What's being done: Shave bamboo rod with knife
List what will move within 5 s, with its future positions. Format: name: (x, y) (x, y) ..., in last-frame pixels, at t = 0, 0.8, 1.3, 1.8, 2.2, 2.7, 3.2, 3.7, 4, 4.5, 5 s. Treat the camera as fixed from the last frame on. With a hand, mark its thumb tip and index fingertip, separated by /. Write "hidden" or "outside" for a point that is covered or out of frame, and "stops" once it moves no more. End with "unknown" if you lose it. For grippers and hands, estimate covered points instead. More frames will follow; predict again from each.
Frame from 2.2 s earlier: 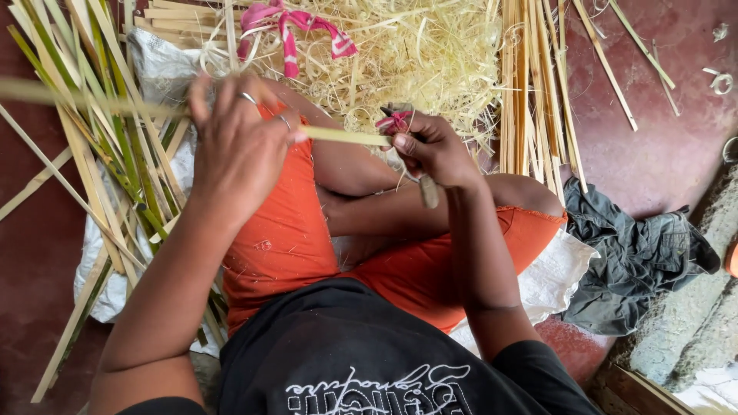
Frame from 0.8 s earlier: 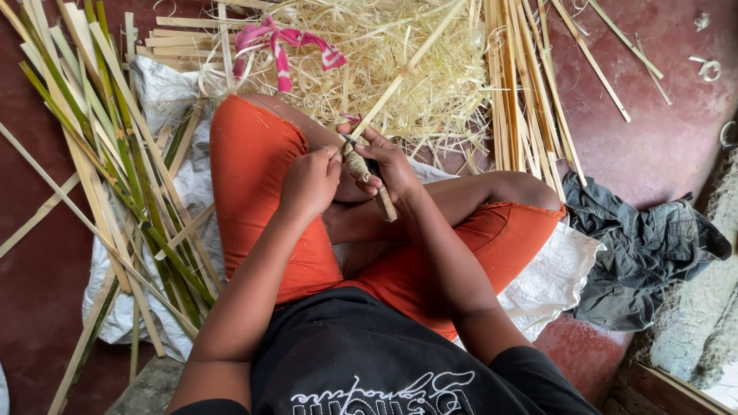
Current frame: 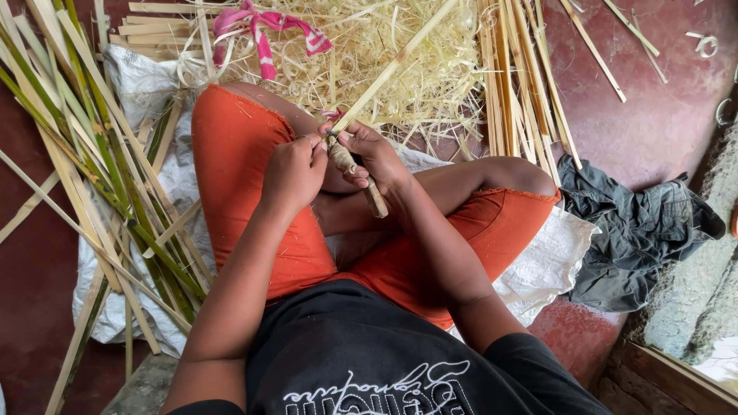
thin pale bamboo strip: (392, 67) (402, 84) (392, 93) (383, 86) (387, 95) (381, 95) (378, 93) (364, 112) (344, 134) (346, 136) (338, 140)
knife with wrapped wooden handle: (355, 173) (359, 182) (388, 156) (357, 177) (369, 171) (369, 169) (357, 184) (367, 179) (379, 157) (348, 194) (370, 172)
left hand: (322, 147)/(319, 157) (303, 172)/(301, 185) (294, 197)/(299, 203) (312, 170)/(309, 178) (295, 191)/(300, 191) (301, 190)/(300, 186) (314, 170)/(310, 179) (298, 185)/(296, 190) (284, 198)/(280, 207) (298, 189)/(293, 195) (286, 202)/(283, 200)
right hand: (341, 137)/(325, 127) (343, 145)/(328, 143) (385, 114)/(365, 110) (347, 138)/(329, 128) (359, 131)/(343, 129) (359, 123)/(337, 117) (344, 146)/(328, 139) (357, 140)/(342, 149) (372, 114)/(360, 119) (333, 155)/(319, 153) (361, 133)/(342, 120)

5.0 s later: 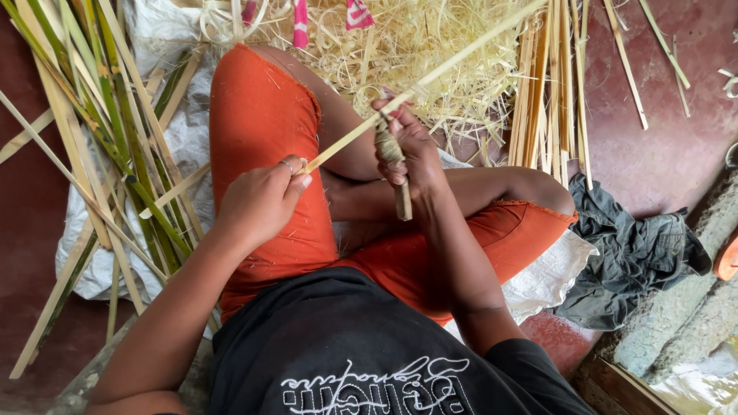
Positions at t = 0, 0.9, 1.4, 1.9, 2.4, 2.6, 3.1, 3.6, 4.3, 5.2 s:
thin pale bamboo strip: (367, 124) (329, 170) (299, 183) (333, 155) (305, 183) (258, 180) (372, 134) (378, 94) (389, 91) (380, 99)
knife with wrapped wooden handle: (394, 164) (416, 146) (425, 130) (385, 168) (420, 145) (481, 100) (436, 131) (366, 177) (370, 174) (386, 156)
left hand: (303, 182)/(299, 179) (310, 193)/(308, 202) (297, 193)/(286, 190) (324, 170)/(328, 157) (289, 202)/(302, 189) (248, 202)/(252, 184) (346, 157)/(342, 143) (339, 138)/(335, 139) (336, 152)/(337, 164) (339, 136)/(333, 144)
right hand: (392, 121)/(375, 104) (420, 102)/(412, 81) (435, 96)/(431, 74) (380, 123)/(363, 112) (424, 100)/(409, 83) (507, 74)/(507, 55) (442, 95)/(428, 78) (355, 140)/(338, 115) (357, 136)/(342, 124) (381, 116)/(364, 98)

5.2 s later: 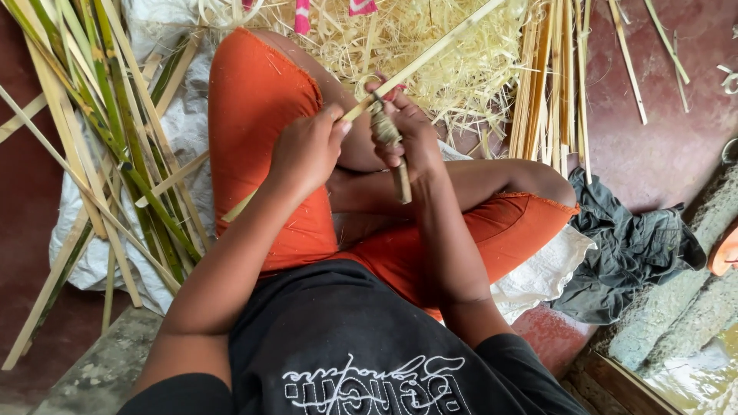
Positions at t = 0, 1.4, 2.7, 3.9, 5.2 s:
thin pale bamboo strip: (386, 88) (371, 105) (386, 96) (410, 44) (402, 42)
knife with wrapped wooden handle: (391, 146) (376, 164) (377, 157) (385, 154) (378, 151)
left hand: (344, 125)/(337, 133) (348, 142)/(339, 160) (351, 142)/(348, 150) (356, 119)/(354, 119) (350, 117)/(343, 134)
right hand: (387, 105)/(370, 86) (371, 121)/(351, 117) (377, 114)/(357, 115) (382, 110)/(373, 102) (373, 111)/(367, 100)

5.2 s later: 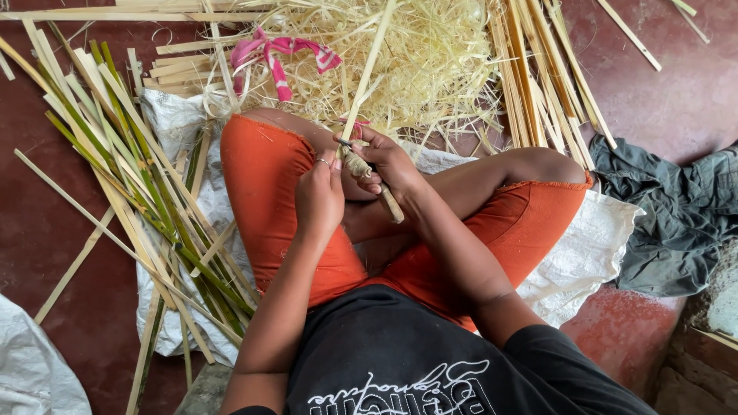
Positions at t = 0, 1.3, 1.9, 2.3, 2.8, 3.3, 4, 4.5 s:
thin pale bamboo strip: (364, 81) (369, 86) (364, 100) (362, 94) (381, 103) (379, 110) (369, 108) (365, 108)
knife with wrapped wooden handle: (369, 180) (375, 174) (377, 161) (371, 174) (388, 149) (387, 159) (371, 177) (372, 182)
left hand: (338, 158)/(338, 173) (342, 162)/(344, 163) (340, 185)/(339, 191) (337, 171)/(339, 173) (339, 176)/(342, 181) (343, 176)/(342, 181) (336, 175)/(338, 177) (335, 172)/(341, 174)
right hand: (355, 147)/(347, 140) (361, 141)/(352, 129) (361, 129)/(357, 125) (355, 141)/(350, 135) (381, 113)/(369, 97) (380, 125)/(369, 117) (357, 143)/(346, 135) (357, 147)/(348, 138)

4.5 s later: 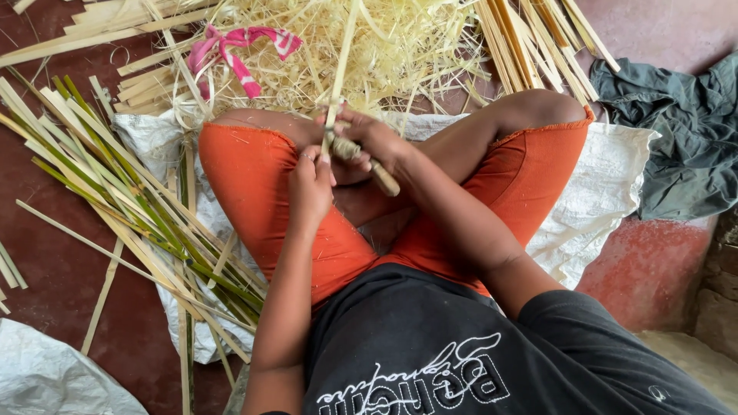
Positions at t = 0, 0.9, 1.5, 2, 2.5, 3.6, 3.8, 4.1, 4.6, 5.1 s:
thin pale bamboo strip: (338, 83) (344, 89) (341, 97) (340, 94) (333, 149) (368, 54) (368, 60) outside outside (329, 31)
knife with wrapped wooden handle: (360, 159) (366, 132) (365, 123) (364, 148) (371, 117) (396, 91) (397, 89) (361, 161) (369, 147) (376, 148)
left hand: (322, 157)/(328, 157) (329, 163)/(334, 167) (330, 164)/(332, 159) (328, 151)/(332, 153) (327, 178)/(331, 176) (348, 151)/(343, 138) (329, 171)/(337, 178) (323, 137)/(325, 134) (327, 142)/(328, 131) (326, 158)/(324, 141)
right hand: (336, 126)/(325, 119) (348, 96)/(330, 92) (348, 86)/(337, 82) (343, 123)/(329, 113) (350, 83)/(336, 74) (378, 45)/(375, 47) (385, 45)/(373, 36) (335, 133)/(316, 120) (342, 119)/(319, 108) (347, 119)/(331, 109)

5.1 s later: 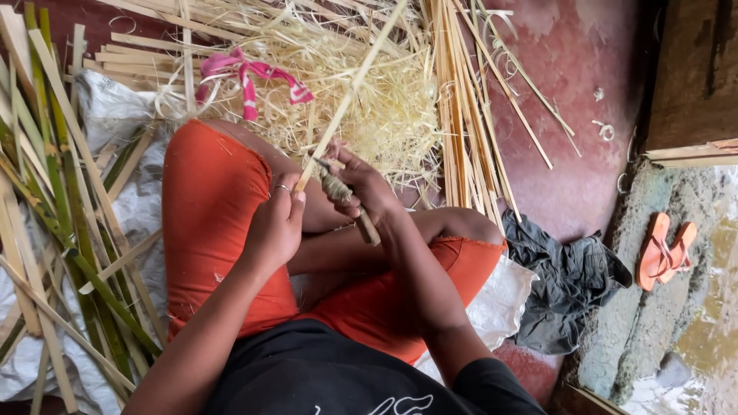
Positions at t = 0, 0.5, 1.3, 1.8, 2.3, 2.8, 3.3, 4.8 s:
thin pale bamboo strip: (348, 97) (359, 134) (353, 100) (339, 104) (332, 109) (334, 123) (330, 114) (332, 132)
knife with wrapped wooden handle: (348, 201) (385, 152) (332, 201) (336, 192) (338, 183) (349, 177) (329, 195) (346, 170)
left hand: (301, 192)/(303, 177) (291, 232)/(296, 222) (294, 172)/(294, 175) (294, 182)/(294, 183) (296, 190)/(296, 189) (292, 197)/(291, 197) (289, 179)/(290, 183) (283, 214)/(283, 209)
right hand: (333, 167)/(322, 154) (383, 122)/(373, 101) (318, 167)/(308, 142) (323, 159)/(311, 133) (326, 151)/(314, 138) (338, 146)/(330, 131) (314, 164)/(300, 147) (340, 134)/(327, 127)

